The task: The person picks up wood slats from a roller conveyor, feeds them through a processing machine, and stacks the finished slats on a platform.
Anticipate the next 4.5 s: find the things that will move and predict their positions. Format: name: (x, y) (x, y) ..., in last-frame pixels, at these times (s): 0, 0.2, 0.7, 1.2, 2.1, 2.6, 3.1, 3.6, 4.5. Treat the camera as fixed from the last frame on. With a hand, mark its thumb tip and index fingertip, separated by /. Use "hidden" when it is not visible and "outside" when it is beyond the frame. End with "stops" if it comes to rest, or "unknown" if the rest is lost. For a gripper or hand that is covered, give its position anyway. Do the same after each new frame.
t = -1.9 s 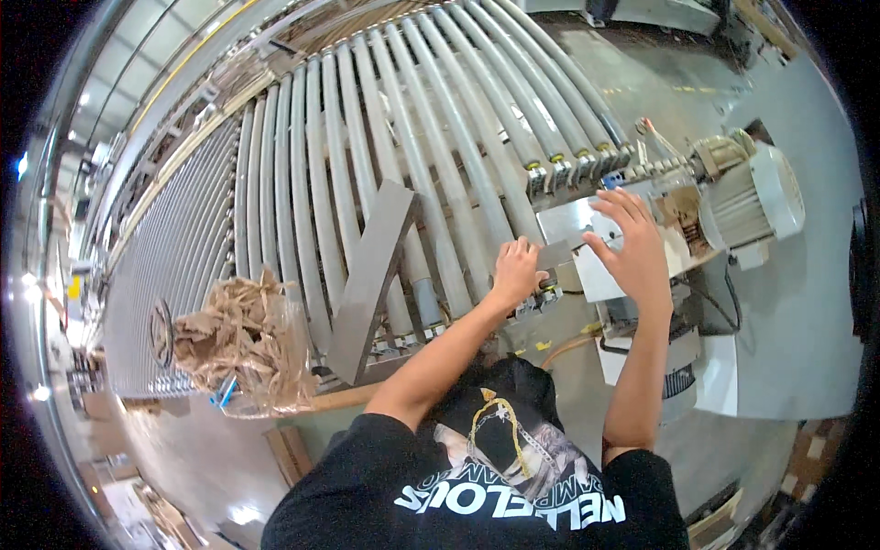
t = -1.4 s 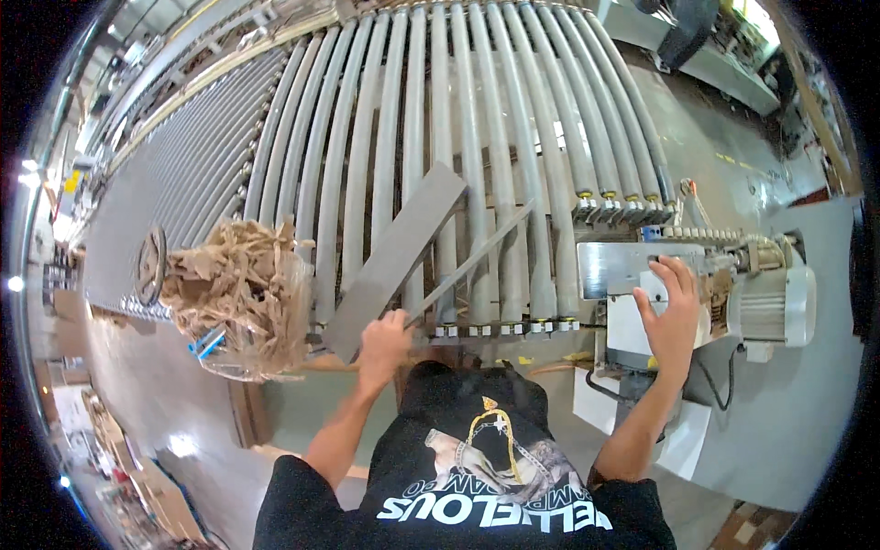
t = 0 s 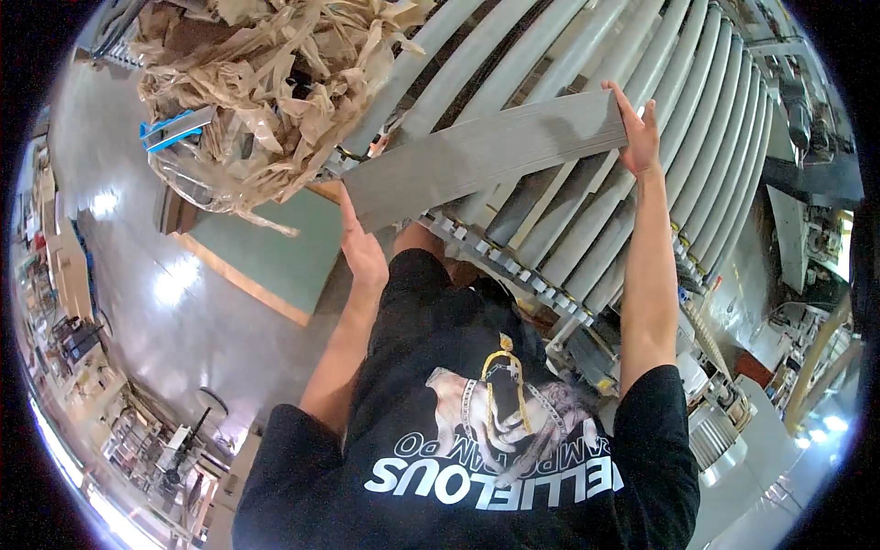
stack of grey wood slats: (481, 151) (491, 151) (496, 152) (485, 154) (385, 276) (201, 316) (173, 251) (188, 199) (195, 181)
left hand: (348, 222)/(342, 181) (345, 219)/(338, 179) (347, 221)/(338, 176) (315, 245)/(303, 223) (383, 337)/(387, 299) (224, 326)/(221, 296) (173, 259)/(184, 252) (184, 213)/(197, 206) (179, 206)/(196, 194)
right hand: (657, 100)/(611, 84) (655, 106)/(614, 88) (645, 105)/(608, 87) (499, 183)/(477, 99) (445, 311)/(413, 233) (232, 336)/(204, 272) (185, 214)/(200, 179) (191, 165)/(209, 151) (210, 119)/(216, 130)

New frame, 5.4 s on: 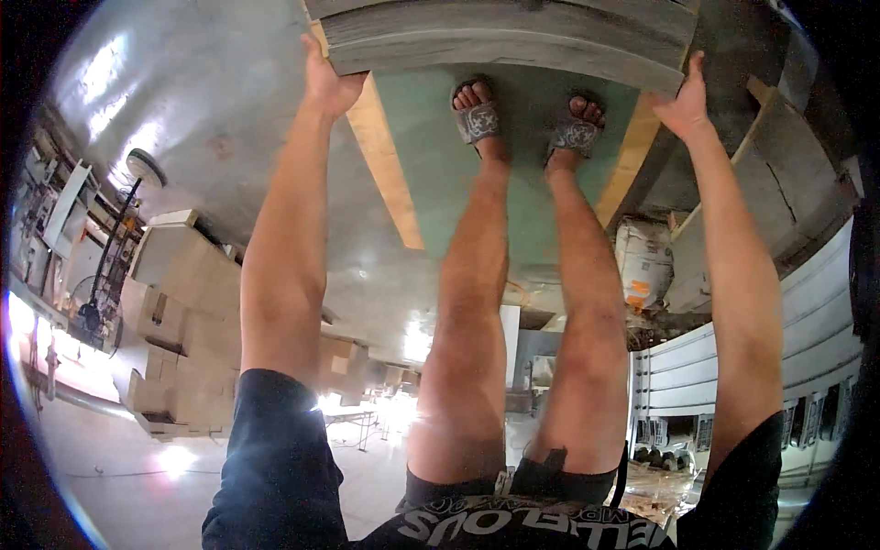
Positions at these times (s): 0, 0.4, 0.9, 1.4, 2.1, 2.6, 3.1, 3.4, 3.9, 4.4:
stack of grey wood slats: (506, 44) (508, 49) (517, 34) outside outside outside outside outside outside hidden
left hand: (303, 36)/(355, 26) (316, 59)/(295, 51) (386, 61)/(379, 20) outside outside (294, 4)/(283, 8) (409, 306)/(379, 284) (427, 340)/(413, 325) (490, 339)/(490, 324) (530, 353)/(544, 344)
right hand: (697, 53)/(658, 45) (669, 84)/(687, 67) (656, 69)/(664, 26) (646, 6)/outside outside (695, 12)/(702, 16) (672, 262)/(683, 235) outside outside outside

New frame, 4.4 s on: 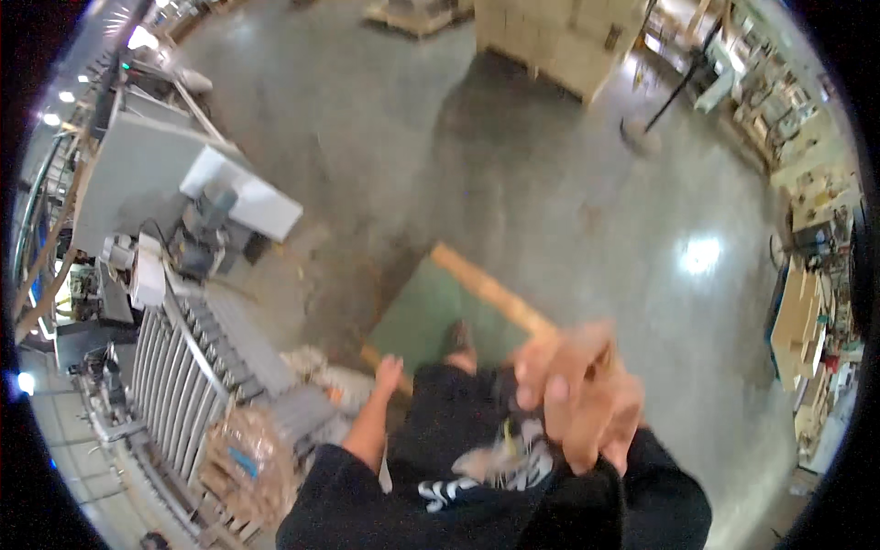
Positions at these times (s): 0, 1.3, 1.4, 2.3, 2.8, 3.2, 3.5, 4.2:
left hand: (401, 361)/(396, 366) (414, 358)/(412, 364) (403, 347)/(400, 353) (424, 314)/(427, 315) (393, 319)/(396, 323) (332, 312)/(339, 315) (298, 301)/(301, 305) (224, 308)/(222, 314)
right hand: (570, 469)/(572, 460) (387, 116)/(444, 102) (363, 110)/(421, 92) (368, 74)/(367, 85) (329, 102)/(311, 124) (364, 189)/(359, 192) (371, 192)/(373, 193) (292, 183)/(292, 187)

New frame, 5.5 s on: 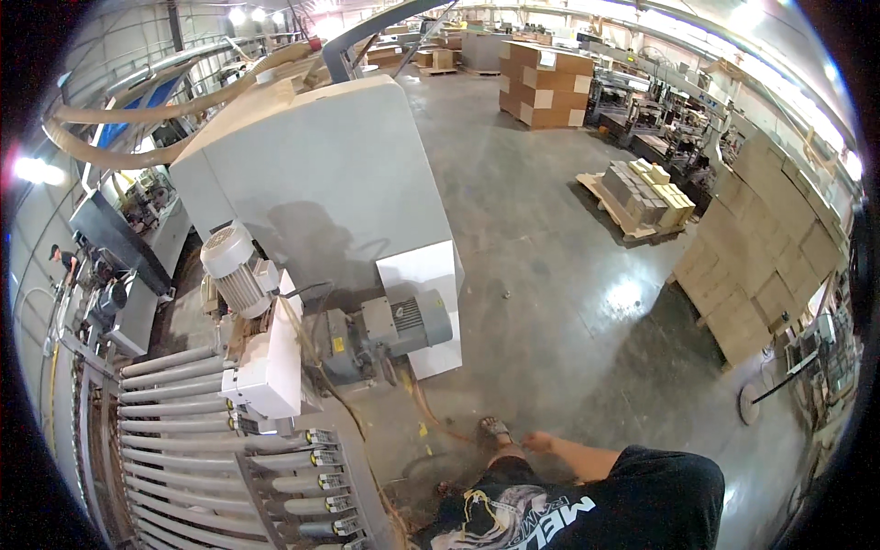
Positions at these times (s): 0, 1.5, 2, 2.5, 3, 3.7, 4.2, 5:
left hand: outside outside (297, 532)/(286, 539) (288, 512)/(274, 515) (285, 520)/(272, 521) (289, 532)/(274, 532) (288, 535)/(276, 532) outside
right hand: (520, 450)/(514, 446) (520, 458)/(511, 450) (516, 453)/(513, 451) (516, 432)/(512, 434) (511, 441)/(509, 438) (523, 460)/(520, 458) (513, 439)/(512, 440) (538, 431)/(536, 431)

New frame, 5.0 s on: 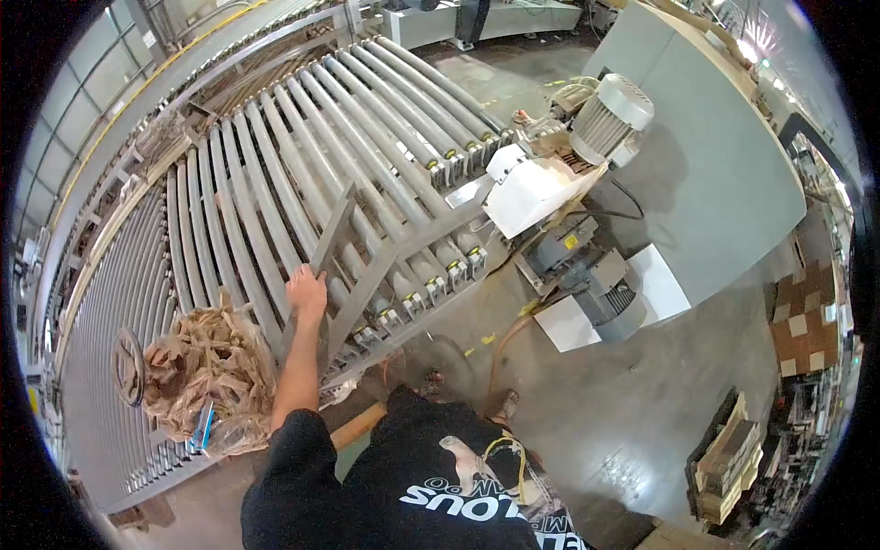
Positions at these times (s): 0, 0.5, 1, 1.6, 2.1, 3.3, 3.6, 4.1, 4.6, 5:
bundle of grey wood slats: (320, 257) (321, 260) (321, 260) (321, 260) (321, 260) (321, 260) (321, 260) (321, 260) (318, 284) (294, 296)
grey wood slat: (353, 305) (339, 334) (381, 287) (386, 266) (433, 254) (401, 289) (399, 288) (358, 276) (350, 295) (338, 304)
left hand: (326, 271)/(311, 266) (360, 327)/(334, 305) (385, 302)/(389, 256) (393, 279)/(391, 245) (471, 225)/(461, 203) (394, 307)/(383, 280) (392, 314)/(381, 285) (346, 320)/(325, 301) (341, 323)/(306, 307) (323, 377)/(282, 388)
right hand: (519, 454)/(517, 451) (533, 455)/(529, 450) (545, 440)/(537, 437) (513, 466)/(511, 462) (545, 412)/(539, 411) (429, 275)/(410, 261) (432, 267)/(413, 257) (368, 272)/(346, 261) (364, 262)/(329, 250) (377, 227)/(339, 199)

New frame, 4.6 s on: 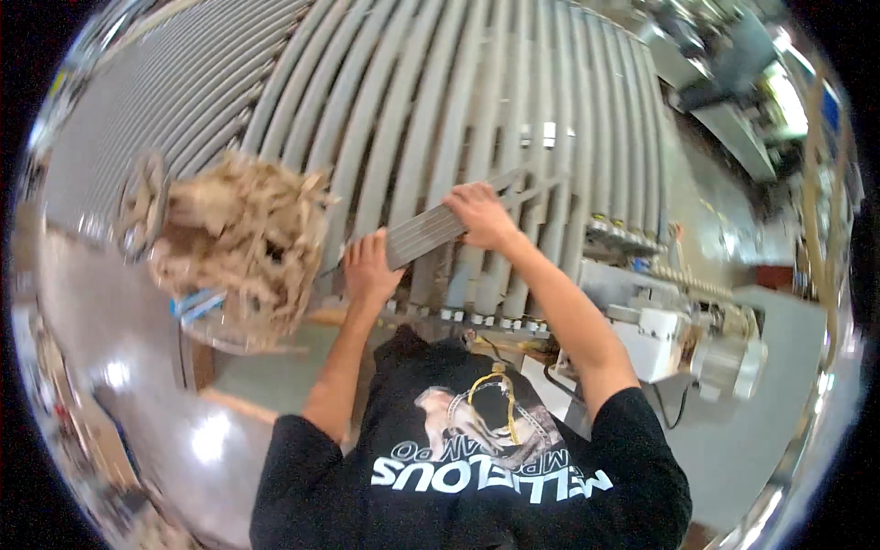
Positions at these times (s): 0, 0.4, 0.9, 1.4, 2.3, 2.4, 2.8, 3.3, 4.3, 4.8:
bundle of grey wood slats: (417, 231) (388, 230) (410, 234) (443, 242) (439, 254) (438, 255) (453, 243) (467, 239) stops
grey wood slat: (426, 241) (404, 244) (422, 245) (464, 251) (446, 256) hidden hidden hidden hidden hidden
grey wood slat: hidden hidden hidden (573, 310) (573, 310) (573, 310) (573, 310) (573, 310) (497, 269) hidden
left hand: (402, 268)/(383, 231) (351, 305)/(305, 289) (351, 289)/(303, 299) (374, 294)/(327, 294) (393, 303)/(368, 259) (387, 299)/(368, 262) (388, 311)/(363, 278) (467, 301)/(458, 272) (426, 297)/(415, 293) (385, 259)/(369, 257)
right hand: (466, 233)/(446, 198) (503, 213)/(495, 160) (521, 198)/(544, 156) (547, 178)/(548, 165) (511, 232)/(484, 191) (507, 226)/(483, 190) (483, 210)/(458, 184) (520, 351)/(527, 336) (637, 338)/(644, 334) (618, 326)/(625, 318)

